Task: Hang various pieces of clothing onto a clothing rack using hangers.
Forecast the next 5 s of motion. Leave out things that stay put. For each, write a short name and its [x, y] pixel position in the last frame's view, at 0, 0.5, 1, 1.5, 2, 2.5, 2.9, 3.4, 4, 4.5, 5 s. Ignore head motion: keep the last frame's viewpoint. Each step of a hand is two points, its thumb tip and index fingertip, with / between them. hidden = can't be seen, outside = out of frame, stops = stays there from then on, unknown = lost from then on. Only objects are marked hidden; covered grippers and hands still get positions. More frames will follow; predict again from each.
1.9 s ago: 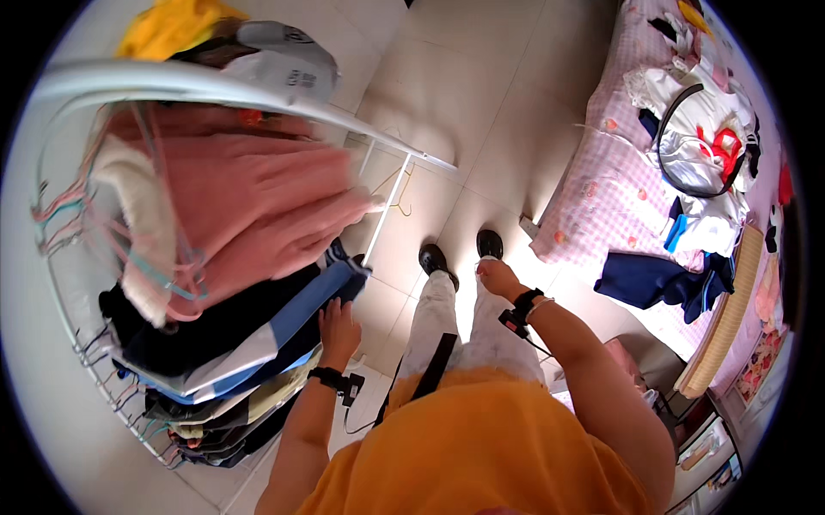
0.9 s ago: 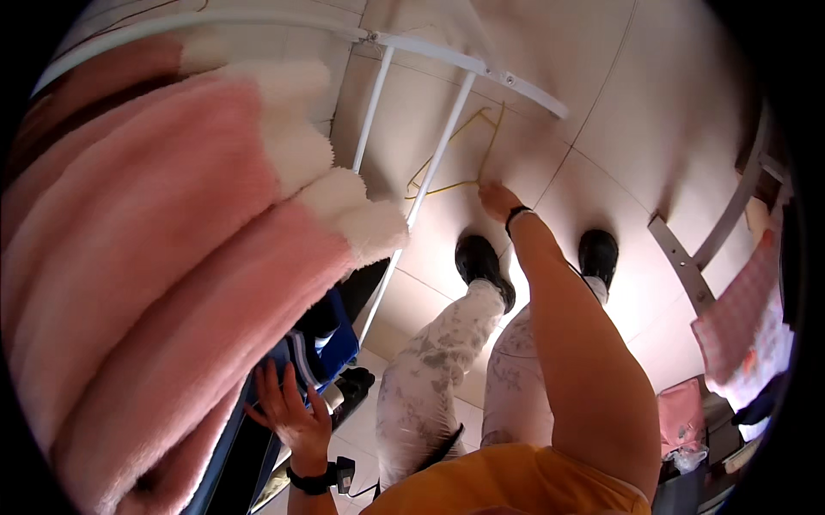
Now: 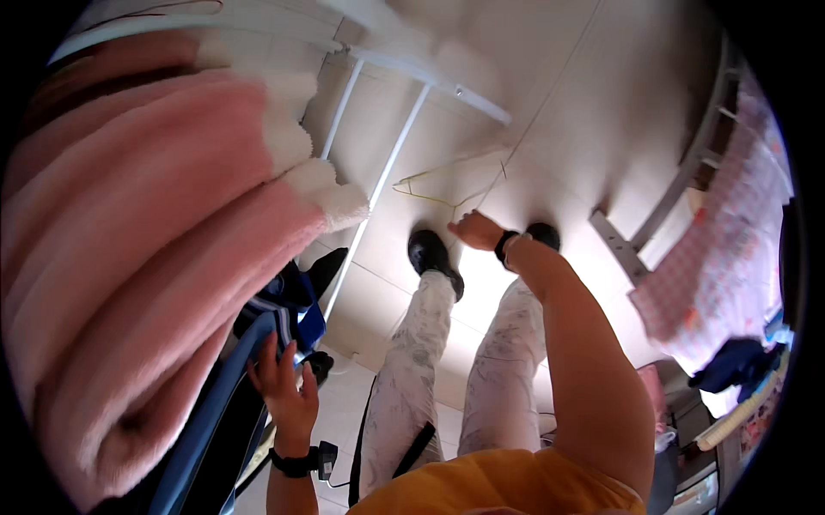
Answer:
left hand: [305, 363]/[294, 344] [541, 506]/[538, 502] unknown
right hand: [464, 229]/[461, 224] outside unknown

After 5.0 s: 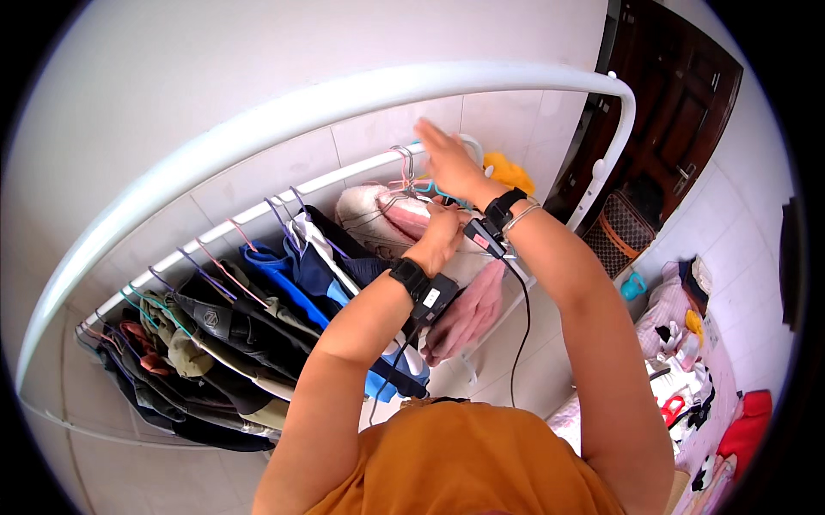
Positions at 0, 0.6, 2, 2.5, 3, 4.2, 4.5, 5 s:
bunch of pink and teal empty hangers: [438, 191] [455, 201] stops
white printed T-shirt on a wire hanger: hidden hidden [648, 457] [689, 481] [708, 480] [720, 465] hidden [711, 477]
blue and white shirt on a pink hanger: [618, 460] [618, 460] [618, 460] hidden hidden [630, 454] [674, 475] hidden
left hand: [464, 208]/[458, 191] [451, 225]/[451, 218] [592, 457]/[589, 457] [620, 457]/[618, 457] [685, 470]/[685, 475] [674, 440]/[668, 449] [672, 431]/[665, 440] [684, 431]/[676, 442]
right hand: [427, 154]/[418, 119] [507, 256]/[506, 232] [669, 461]/[671, 460] unknown

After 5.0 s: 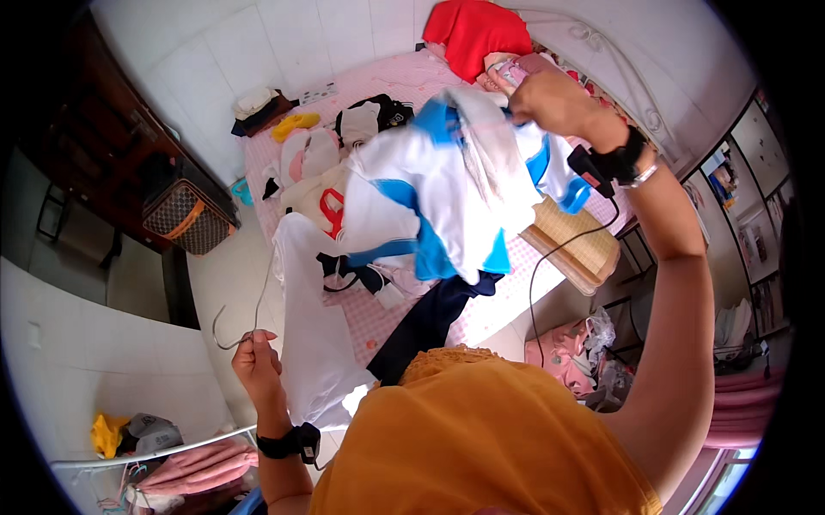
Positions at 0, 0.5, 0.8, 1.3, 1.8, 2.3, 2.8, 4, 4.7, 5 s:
white printed T-shirt on a wire hanger: [309, 328] [318, 330] [335, 389] [296, 442] [253, 477] outside outside outside outside outside
blue and white shirt on a pink hanger: [445, 187] [404, 304] [355, 310] [267, 335] [166, 449] [201, 472] [201, 479] [206, 468] [178, 492] [166, 512]
left hand: [258, 330]/[273, 340] [284, 264]/[295, 279] [320, 253]/[337, 272] [174, 330]/[191, 335] [132, 458]/[146, 456] outside [184, 501]/[182, 510] [139, 497]/[140, 511] outside outside
right hand: [523, 110]/[533, 104] [451, 206]/[460, 192] [356, 240]/[346, 217] [197, 271]/[151, 264] [195, 483]/[188, 476] [185, 489]/[194, 490] [184, 503]/[193, 504] [185, 498]/[190, 501] outside outside

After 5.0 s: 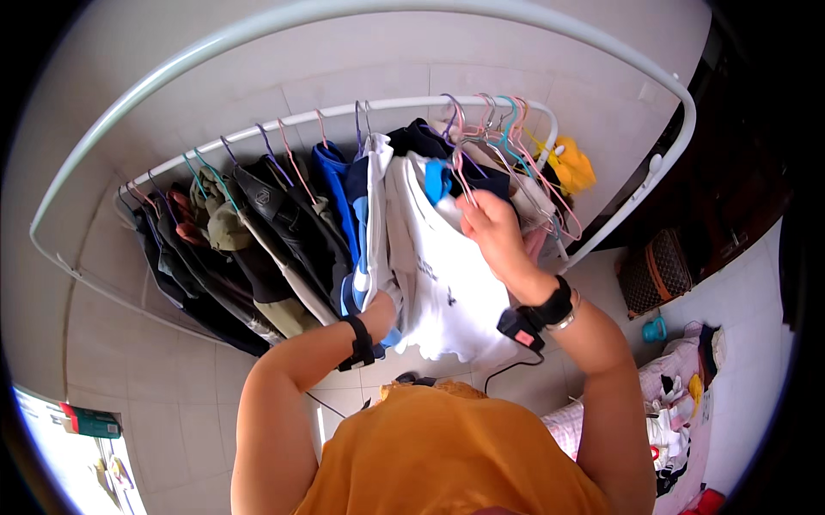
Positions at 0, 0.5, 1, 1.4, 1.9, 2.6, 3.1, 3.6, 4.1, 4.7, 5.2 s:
white printed T-shirt on a wire hanger: [441, 270] [430, 256] [428, 263] stops
blue and white shirt on a pink hanger: [440, 187] [424, 224] [412, 253] stops
white blouse with a red bow: [610, 501] [610, 501] [610, 501] [610, 501] [610, 501] [609, 503] outside outside [594, 500] outside outside
left hand: [383, 320]/[382, 317] [400, 320]/[400, 316] [418, 342]/[432, 336] [404, 346]/[406, 330] [490, 450]/[488, 447] [599, 506]/[588, 506] outside outside [605, 472]/[604, 462] outside unknown
right hand: [462, 202]/[455, 205] [409, 163]/[405, 169] [436, 326]/[436, 314] [498, 453]/[502, 450] outside outside outside outside outside outside outside

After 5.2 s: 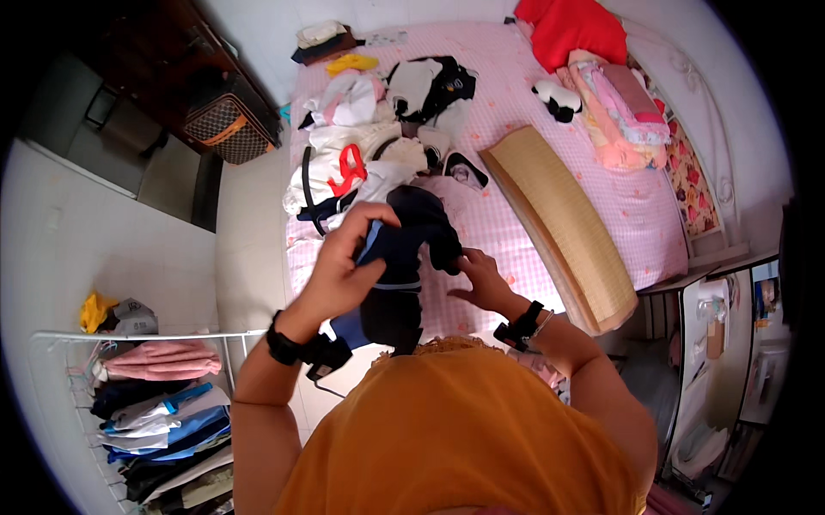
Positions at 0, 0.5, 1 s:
navy track pants with blue stripes: [402, 257] [380, 114] [409, 116]
left hand: [373, 259]/[395, 221] [112, 151]/[80, 123] [212, 72]/[213, 82]
right hand: [456, 287]/[455, 263] [620, 9]/outside outside

